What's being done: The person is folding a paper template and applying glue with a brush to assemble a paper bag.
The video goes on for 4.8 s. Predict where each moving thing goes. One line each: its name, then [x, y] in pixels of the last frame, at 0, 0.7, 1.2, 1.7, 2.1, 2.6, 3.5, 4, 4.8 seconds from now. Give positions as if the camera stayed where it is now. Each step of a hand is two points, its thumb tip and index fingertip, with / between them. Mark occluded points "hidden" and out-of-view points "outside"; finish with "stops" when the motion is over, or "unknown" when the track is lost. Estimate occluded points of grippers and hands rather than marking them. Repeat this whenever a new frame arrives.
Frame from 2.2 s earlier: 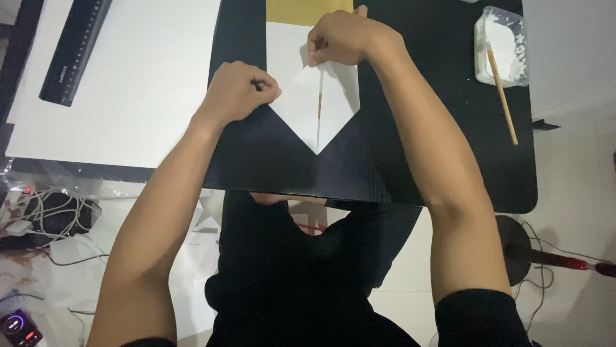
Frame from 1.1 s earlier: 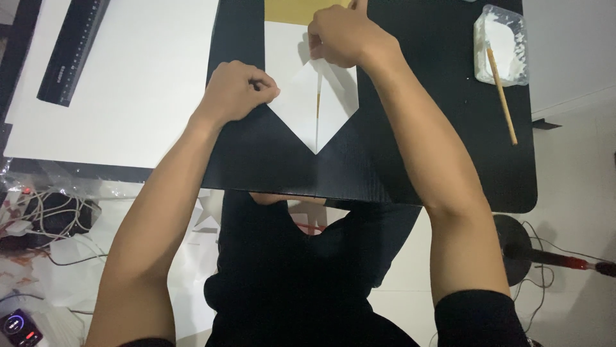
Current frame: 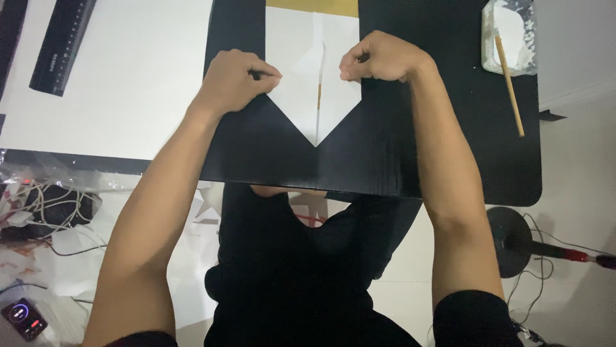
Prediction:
left hand: [276, 75]/[280, 77] [274, 75]/[280, 78] [275, 76]/[280, 80] [269, 76]/[278, 83] [274, 70]/[274, 79] [294, 49]/[295, 56] [306, 38]/[309, 41] [313, 40]/[315, 45] [287, 66]/[261, 72]
right hand: [342, 77]/[342, 78] [325, 48]/[329, 54] [342, 46]/[338, 53] [344, 73]/[342, 75] [343, 73]/[343, 76] [343, 70]/[342, 74] [337, 49]/[333, 52] [333, 42]/[327, 44] [342, 75]/[343, 75]

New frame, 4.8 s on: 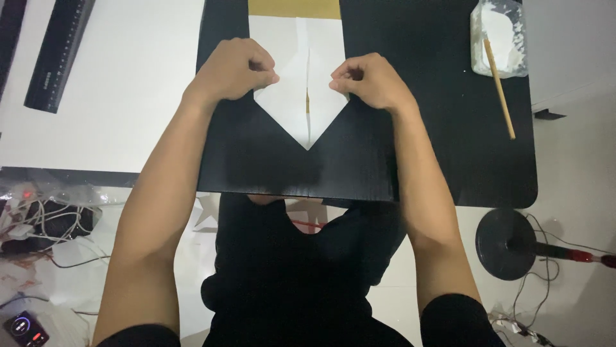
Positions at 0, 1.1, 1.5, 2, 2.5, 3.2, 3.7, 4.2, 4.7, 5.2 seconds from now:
left hand: [274, 76]/[248, 83] [278, 73]/[257, 89] [279, 74]/[275, 80] [280, 73]/[278, 73] [280, 73]/[282, 71] [267, 81]/[247, 88] [265, 84]/[240, 80] [270, 83]/[255, 91] [275, 86]/[267, 92] [279, 87]/[270, 91]
right hand: [330, 84]/[332, 83] [328, 75]/[329, 79] [326, 74]/[328, 77] [327, 72]/[326, 72] [327, 72]/[328, 73] [331, 83]/[332, 83] [348, 87]/[340, 87] [345, 154]/[317, 130] [356, 136]/[339, 109] [348, 135]/[324, 111]

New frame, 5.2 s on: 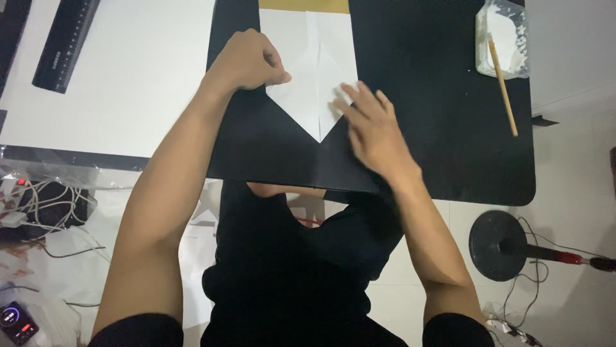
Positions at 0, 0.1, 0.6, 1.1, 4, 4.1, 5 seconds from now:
right hand: [356, 126]/[334, 102] [323, 133]/[303, 109] [267, 156]/[275, 106] [284, 174]/[296, 131] [515, 84]/[518, 97] [391, 61]/[385, 72] [334, 71]/[335, 77]

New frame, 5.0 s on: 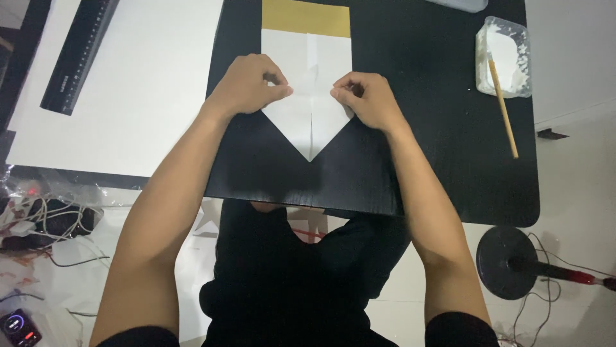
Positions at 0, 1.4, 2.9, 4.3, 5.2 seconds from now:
right hand: [334, 91]/[334, 96] [334, 91]/[333, 93] [327, 92]/[329, 83] [308, 71]/[314, 62] [329, 88]/[329, 86]

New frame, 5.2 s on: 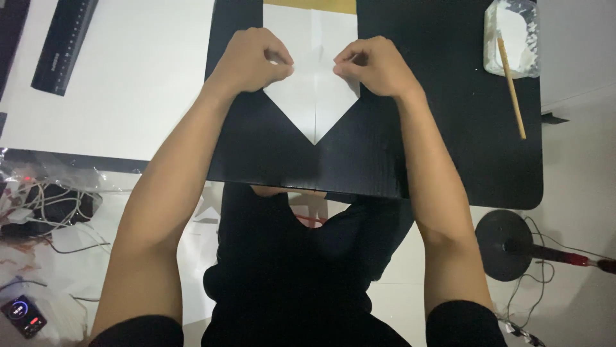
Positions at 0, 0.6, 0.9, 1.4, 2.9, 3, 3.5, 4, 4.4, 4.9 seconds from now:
left hand: [291, 67]/[292, 68] [292, 65]/[292, 67] [292, 67]/[296, 69] [296, 73]/[300, 76] [295, 72]/[294, 69] [296, 72]/[295, 69] [301, 75]/[296, 65] [294, 62]/[295, 68] [295, 72]/[295, 68] [295, 69]/[301, 73]
right hand: [334, 67]/[334, 65] [327, 53]/[327, 51] [341, 73]/[338, 68] [339, 78]/[336, 73] [343, 73]/[342, 68] [342, 73]/[342, 69] [338, 79]/[341, 66] [331, 87]/[338, 56] [341, 82]/[345, 62] [342, 79]/[340, 71]

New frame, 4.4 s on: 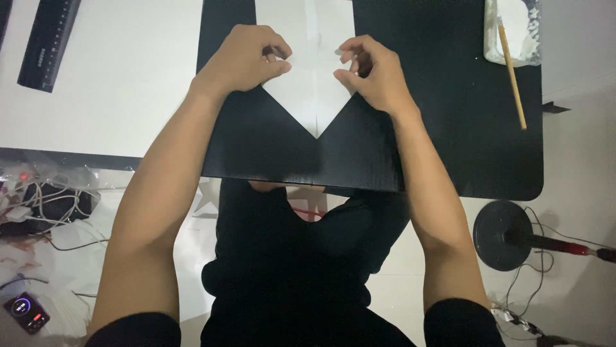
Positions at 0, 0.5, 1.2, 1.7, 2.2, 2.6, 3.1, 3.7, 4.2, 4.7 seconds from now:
left hand: [288, 64]/[289, 59] [289, 61]/[295, 65] [317, 68]/[321, 61] [319, 54]/[319, 57] [322, 51]/[320, 53] [323, 52]/[322, 54] [300, 59]/[301, 56] [288, 65]/[293, 71] [290, 68]/[297, 74] [309, 68]/[315, 56]
right hand: [336, 74]/[340, 52] [337, 70]/[335, 63] [334, 73]/[331, 62] [331, 67]/[330, 57] [333, 58]/[332, 58] [332, 59]/[332, 59] [337, 63]/[336, 60] [339, 73]/[331, 68] [332, 80]/[327, 74] [332, 76]/[329, 61]

